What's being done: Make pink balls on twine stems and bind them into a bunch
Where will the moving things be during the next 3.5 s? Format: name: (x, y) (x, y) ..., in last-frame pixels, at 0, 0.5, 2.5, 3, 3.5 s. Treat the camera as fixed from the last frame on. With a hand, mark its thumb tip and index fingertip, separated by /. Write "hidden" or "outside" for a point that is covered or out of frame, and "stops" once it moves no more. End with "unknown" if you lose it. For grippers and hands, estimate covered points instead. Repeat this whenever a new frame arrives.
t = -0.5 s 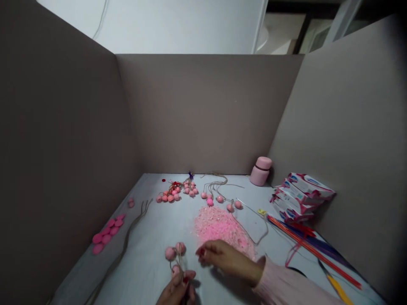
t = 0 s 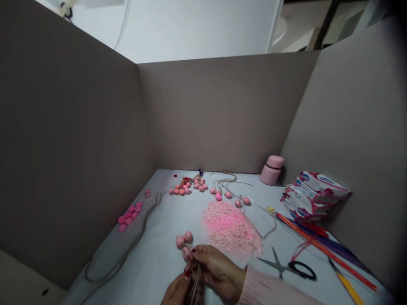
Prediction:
three pink balls on twine stems: (186, 248) (191, 255) (184, 258) (185, 261) (188, 266)
right hand: (187, 249)/(189, 257) (187, 249)/(192, 253) (217, 282)/(214, 278) (183, 270)/(181, 273) (188, 267)/(182, 274)

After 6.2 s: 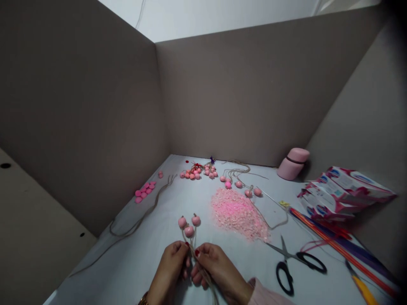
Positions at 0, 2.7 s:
right hand: (193, 252)/(193, 258) (185, 250)/(184, 252)

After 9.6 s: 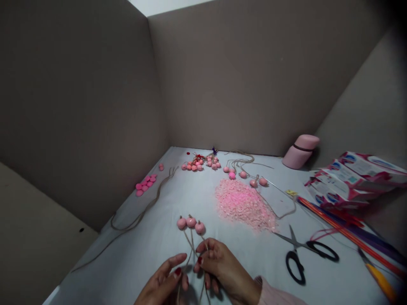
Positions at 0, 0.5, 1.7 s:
left hand: (180, 266)/(186, 257) (197, 246)/(196, 266) (201, 248)/(196, 260)
right hand: (201, 262)/(199, 250) (198, 264)/(197, 254) (192, 265)/(189, 274)

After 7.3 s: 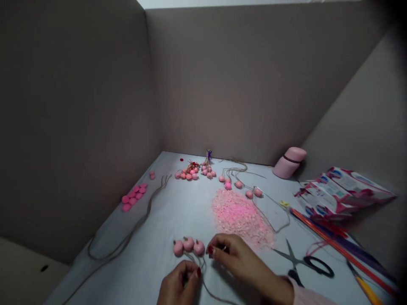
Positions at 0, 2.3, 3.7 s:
left hand: (199, 269)/(198, 277) (187, 289)/outside (199, 271)/(201, 274)
right hand: (210, 249)/(208, 257) (201, 270)/(202, 280) (201, 273)/(202, 282)

